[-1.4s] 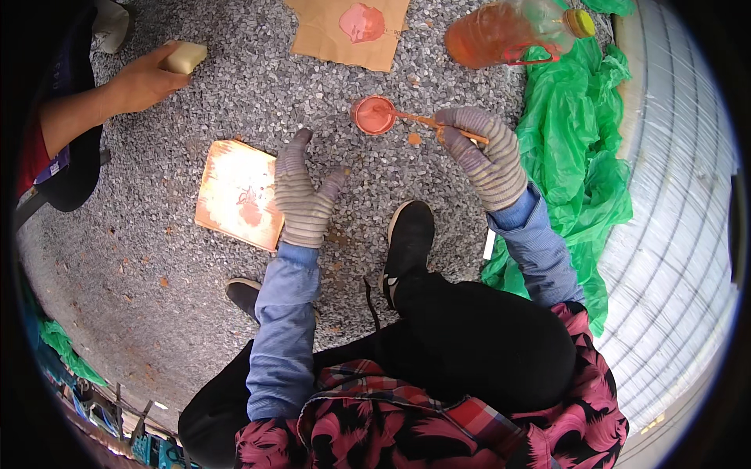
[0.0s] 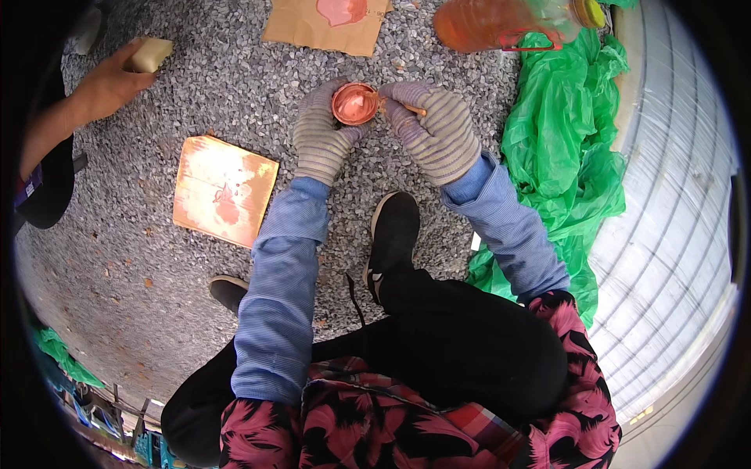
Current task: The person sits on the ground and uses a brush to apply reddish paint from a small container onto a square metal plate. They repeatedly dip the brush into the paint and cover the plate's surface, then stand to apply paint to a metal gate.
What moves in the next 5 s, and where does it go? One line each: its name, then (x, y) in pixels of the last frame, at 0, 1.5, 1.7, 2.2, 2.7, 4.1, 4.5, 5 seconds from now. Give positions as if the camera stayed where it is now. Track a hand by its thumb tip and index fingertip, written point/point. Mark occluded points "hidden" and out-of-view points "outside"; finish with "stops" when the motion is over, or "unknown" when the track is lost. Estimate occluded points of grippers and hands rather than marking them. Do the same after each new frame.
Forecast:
thin paint-covered wooden stick: (393, 102) (381, 121) (397, 127) (394, 104) (388, 126) (387, 124) (379, 127) (389, 127)
right hand: (385, 118)/(386, 102) (371, 129)/(371, 114) (387, 131)/(389, 118) (380, 115)/(382, 96) (379, 134)/(380, 119) (377, 127)/(375, 111) (367, 129)/(371, 114) (379, 134)/(381, 117)

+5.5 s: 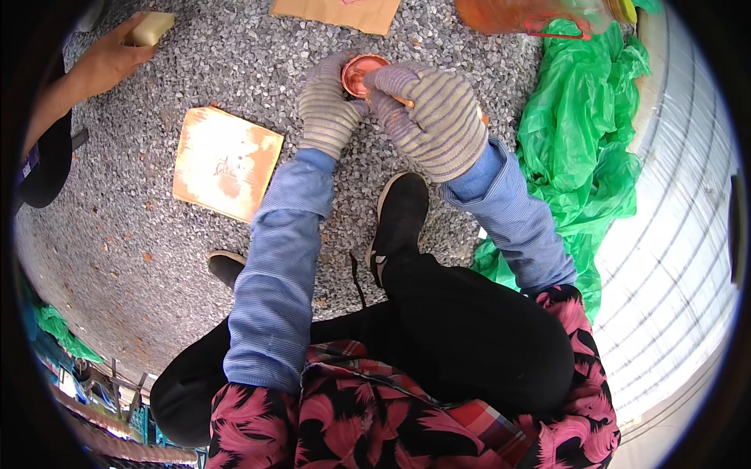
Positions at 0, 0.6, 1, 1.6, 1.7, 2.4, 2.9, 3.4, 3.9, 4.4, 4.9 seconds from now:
small can of reddish paint: (363, 75) (370, 76) (366, 76) (342, 95) (347, 95) (351, 94) (363, 90) (354, 87) (306, 120) (263, 147) (217, 155)
thin paint-covered wooden stick: (388, 94) (408, 94) (430, 94) (428, 115) (431, 119) (438, 121) (413, 117) (415, 96) (401, 139) (345, 141) (321, 82)
left hand: (380, 95)/(353, 56) (381, 97)/(357, 57) (382, 99)/(358, 60) (364, 110)/(330, 75) (368, 113)/(332, 77) (365, 113)/(334, 74) (378, 111)/(349, 69) (369, 106)/(343, 68) (326, 132)/(285, 99) (288, 154)/(241, 130) (239, 168)/(197, 148)
right hand: (375, 100)/(377, 79) (399, 102)/(403, 82) (432, 103)/(431, 84) (441, 128)/(446, 109) (444, 128)/(447, 115) (436, 133)/(441, 119) (404, 124)/(406, 106) (401, 111)/(402, 90) (411, 151)/(404, 133) (377, 137)/(364, 121) (370, 68)/(355, 62)

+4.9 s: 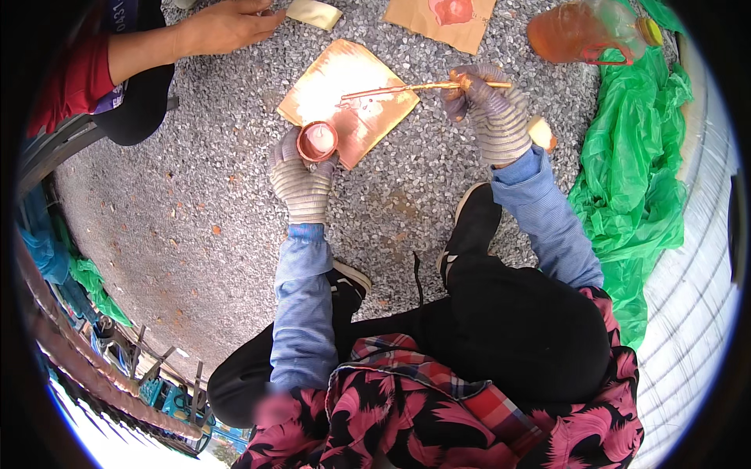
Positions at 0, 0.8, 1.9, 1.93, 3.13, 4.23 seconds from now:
small can of reddish paint: (317, 141) (304, 126) (417, 127) (424, 128) (452, 81) (446, 86)
thin paint-covered wooden stick: (427, 87) (421, 101) (472, 138) (476, 140) (497, 111) (491, 123)
left hand: (335, 156)/(300, 130) (331, 138)/(295, 111) (437, 141)/(400, 104) (440, 139)/(406, 102) (463, 99)/(436, 65) (454, 101)/(430, 67)
right hand: (468, 79)/(453, 74) (445, 97)/(434, 92) (478, 153)/(477, 131) (477, 153)/(477, 131) (493, 125)/(493, 110) (487, 137)/(489, 119)

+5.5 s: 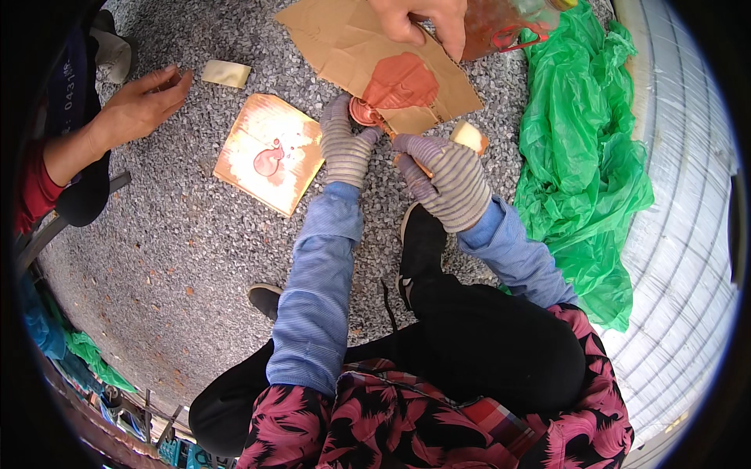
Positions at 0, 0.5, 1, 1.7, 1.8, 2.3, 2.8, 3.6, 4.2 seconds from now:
thin paint-covered wooden stick: (402, 147) (401, 144) (403, 142) (392, 128) (394, 132) (387, 135) (380, 133) (389, 133) (397, 106)
right hand: (401, 163)/(401, 144) (398, 159)/(397, 140) (405, 160)/(403, 142) (381, 135)/(381, 120) (389, 137)/(390, 124) (387, 148)/(385, 134) (378, 142)/(380, 130) (385, 136)/(389, 126) (388, 117)/(388, 104)

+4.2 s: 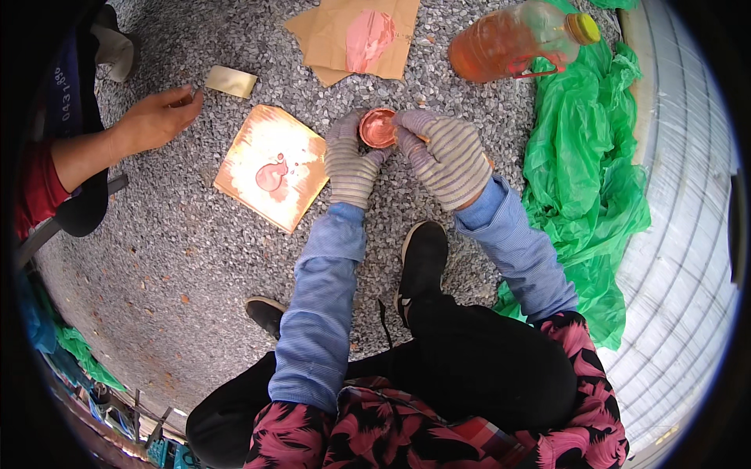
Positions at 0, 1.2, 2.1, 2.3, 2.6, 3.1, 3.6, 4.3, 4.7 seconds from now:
thin paint-covered wooden stick: (408, 131) (397, 142) (414, 134) (396, 150) (396, 148) (401, 133) (411, 144) (400, 141) (416, 136)
right hand: (399, 142)/(400, 128) (391, 147)/(391, 131) (405, 142)/(409, 129) (388, 153)/(391, 139) (390, 151)/(393, 137) (393, 143)/(396, 126) (399, 148)/(396, 133) (394, 150)/(399, 137) (403, 147)/(406, 135)

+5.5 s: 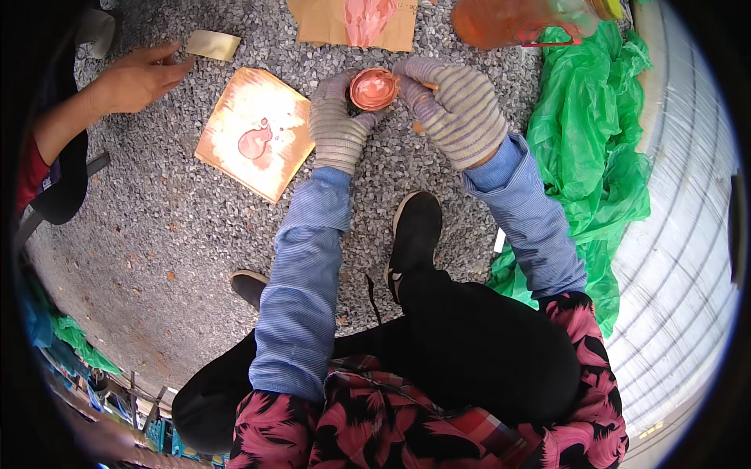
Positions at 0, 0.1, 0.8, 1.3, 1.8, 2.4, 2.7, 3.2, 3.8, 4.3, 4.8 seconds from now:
small can of reddish paint: (373, 89) (377, 91) (377, 92) (370, 89) (375, 92) (373, 93) (369, 86) (329, 50) (310, 46) (293, 37) (292, 30)
thin paint-covered wooden stick: (411, 80) (408, 110) (414, 102) (398, 86) (412, 105) (429, 101) (461, 108) (470, 54) (422, 48) (444, 37) (446, 34)
left hand: (378, 112)/(354, 79) (383, 114)/(357, 77) (381, 111)/(355, 76) (383, 111)/(356, 77) (381, 108)/(354, 76) (387, 108)/(358, 74) (382, 104)/(356, 70) (349, 76)/(314, 35) (333, 72)/(293, 32) (302, 65)/(279, 25) (289, 58)/(274, 12)
right hand: (399, 97)/(402, 83) (398, 115)/(398, 100) (400, 107)/(402, 94) (390, 103)/(393, 88) (403, 109)/(402, 93) (424, 109)/(422, 94) (460, 119)/(460, 103) (493, 64)/(480, 49) (420, 60)/(420, 36) (482, 56)/(465, 41) (479, 51)/(462, 36)

